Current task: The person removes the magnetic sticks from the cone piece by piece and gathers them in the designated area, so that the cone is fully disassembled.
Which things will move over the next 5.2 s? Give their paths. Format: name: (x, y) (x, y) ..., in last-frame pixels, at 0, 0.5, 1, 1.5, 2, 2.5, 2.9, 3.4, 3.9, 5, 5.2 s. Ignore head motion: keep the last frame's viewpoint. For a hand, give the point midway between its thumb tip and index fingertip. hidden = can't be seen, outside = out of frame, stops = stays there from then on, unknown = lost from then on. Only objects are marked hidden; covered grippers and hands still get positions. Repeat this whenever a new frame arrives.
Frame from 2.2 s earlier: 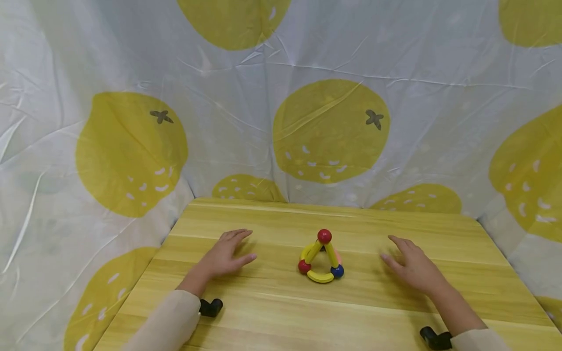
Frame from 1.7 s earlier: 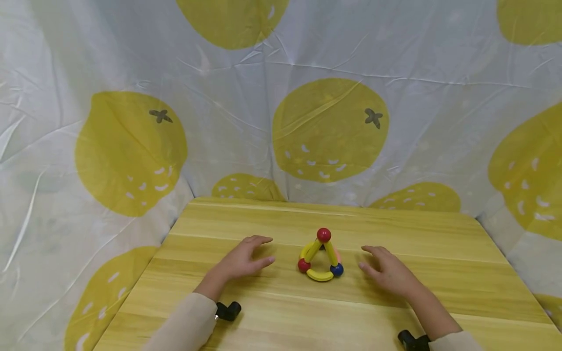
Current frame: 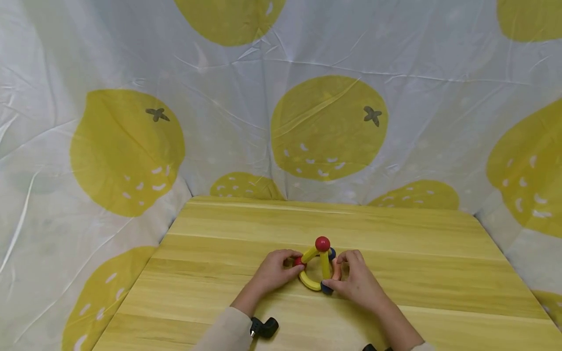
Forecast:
magnetic ring base with red and blue balls: (319, 271) (318, 278) (318, 282) stops
red magnetic ball: (322, 244) (323, 251) (324, 256) (325, 257) (325, 257) (325, 256) (324, 256) (325, 257) (324, 257) (315, 250) (315, 250)
straight yellow magnetic stick: (326, 265) (324, 273) stops
left hand: (298, 263) (297, 266) (298, 270) (297, 269) (294, 256) (315, 259) (325, 257) (325, 258) (323, 259) (316, 252) (315, 253)
right hand: (323, 275) (314, 265) (312, 264) (311, 271) stops

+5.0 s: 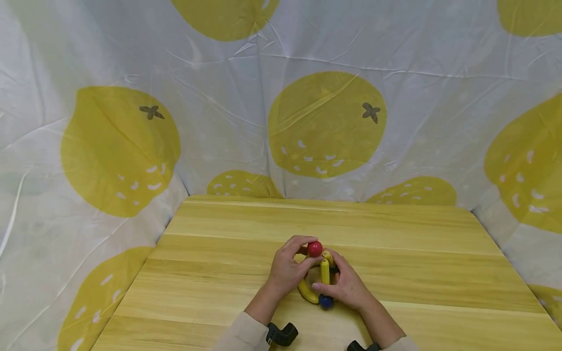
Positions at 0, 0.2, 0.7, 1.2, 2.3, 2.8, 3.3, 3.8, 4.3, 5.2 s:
magnetic ring base with red and blue balls: (317, 284) (318, 284) (318, 284) (318, 284) (318, 283) (318, 284) (321, 279) (323, 278) stops
red magnetic ball: (314, 249) (314, 249) (311, 245) (297, 237) (283, 246) stops
straight yellow magnetic stick: (325, 275) (325, 275) (325, 274) (325, 274) (325, 275) (325, 274) (327, 269) (330, 267) (332, 266) (334, 264)
left hand: (315, 251) (315, 252) (311, 248) (297, 237) (280, 247) (280, 247) (280, 247) (280, 246) (280, 246) (312, 256)
right hand: (310, 267) (311, 268) (310, 268) (310, 268) (310, 269) (312, 268) (316, 263) (319, 260) (321, 259) (323, 256)

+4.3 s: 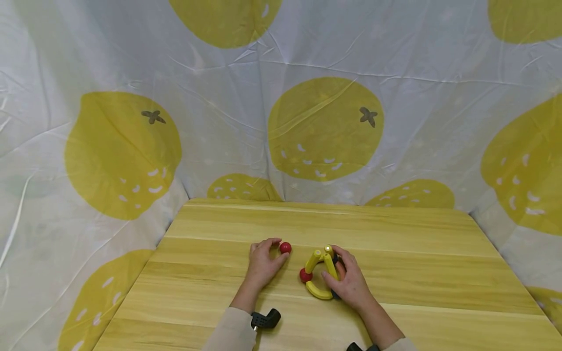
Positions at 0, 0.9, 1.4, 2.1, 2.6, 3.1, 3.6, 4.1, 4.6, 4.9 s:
straight yellow magnetic stick: (313, 261) (315, 259) (316, 259) (307, 262) (297, 270) (291, 283) (295, 289) (302, 299) (319, 322) (323, 329)
straight yellow magnetic stick: (331, 268) (333, 266) (333, 266) (334, 266) (335, 265) (336, 265) (339, 260) (341, 259) (338, 262) (335, 266)
straight yellow magnetic stick: (329, 251) (332, 250) (332, 250) (333, 248) (333, 248) (333, 248) (333, 246) (331, 246) (320, 255) (314, 262)
left hand: (280, 248) (311, 258) (313, 260) (305, 265) (293, 262) (293, 275) (296, 276) (297, 264) (300, 259) (305, 265)
right hand: (320, 261) (322, 258) (321, 260) (322, 258) (323, 257) (323, 257) (330, 257) (333, 257) (328, 259) (323, 262)

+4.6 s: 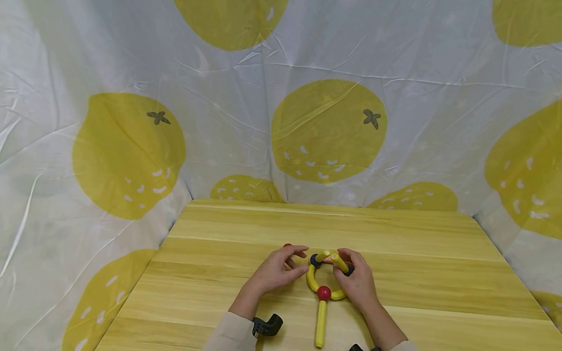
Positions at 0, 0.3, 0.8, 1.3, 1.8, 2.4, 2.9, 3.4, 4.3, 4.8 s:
magnetic ring base with red and blue balls: (328, 278) (325, 284) (324, 292) (324, 297) (323, 297) (323, 296) (324, 296) (324, 296) (324, 293) (320, 295)
straight yellow magnetic stick: (321, 324) (325, 330) (336, 337) (338, 340) (336, 339) (336, 339) (337, 339) (337, 338) (347, 334) (343, 335)
straight yellow magnetic stick: (341, 263) (337, 268) (337, 272) (336, 273) (336, 272) (336, 273) (336, 273) (336, 273) (332, 268) (328, 271)
straight yellow magnetic stick: (322, 256) (316, 263) (315, 272) (313, 277) (299, 273) (288, 273) (286, 277) (285, 278) (283, 283) (278, 286)
left hand: (303, 260) (307, 266) (313, 276) (314, 282) (295, 269) (274, 265) (270, 270) (269, 271) (269, 278) (291, 271)
right hand: (331, 261) (326, 263) (321, 266) (319, 269) (319, 268) (318, 268) (319, 268) (318, 268) (327, 276) (322, 278)

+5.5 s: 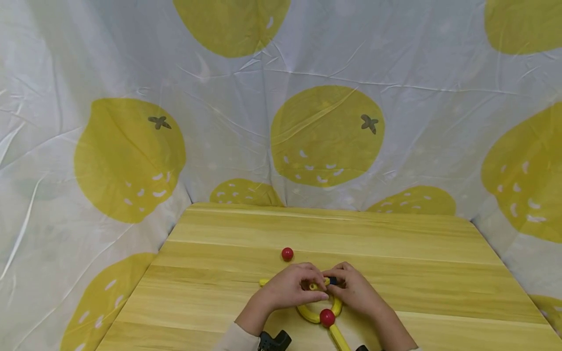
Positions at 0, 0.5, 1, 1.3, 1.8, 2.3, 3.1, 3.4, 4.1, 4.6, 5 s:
straight yellow magnetic stick: (319, 284) (313, 287) (312, 286) (311, 286) (312, 290) (291, 267) (288, 271) (288, 271) (290, 268) stops
straight yellow magnetic stick: (265, 283) hidden hidden hidden hidden (277, 287) stops
left hand: (321, 297) (304, 294) (300, 294) (299, 293) (296, 293) (276, 269) (272, 272) (273, 272) (274, 269) (274, 267) (267, 270)

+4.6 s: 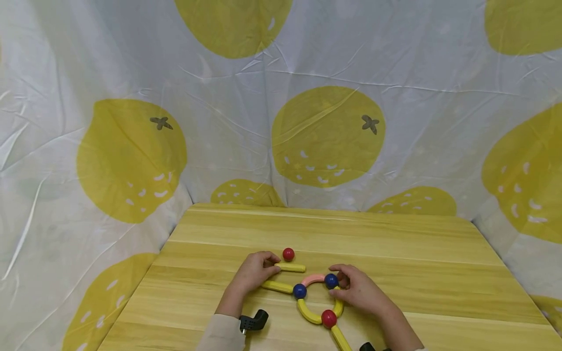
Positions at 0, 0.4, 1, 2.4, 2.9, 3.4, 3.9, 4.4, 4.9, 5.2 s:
magnetic ring base with red and blue balls: (321, 299) (320, 299) (326, 294) (348, 282) (357, 280) stops
straight yellow magnetic stick: (342, 339) (341, 339) (359, 327) hidden hidden hidden hidden hidden hidden (393, 320)
straight yellow magnetic stick: (278, 287) (277, 286) (284, 293) (307, 279) (293, 275) stops
left hand: (275, 267) (268, 270) (272, 298) (290, 282) (277, 277) (271, 279) (272, 277) (272, 275) (271, 272) (270, 267)
right hand: (323, 283) (327, 287) (335, 281) (318, 283) (326, 278) (326, 278) (327, 276) (328, 275) (338, 276) (355, 293)

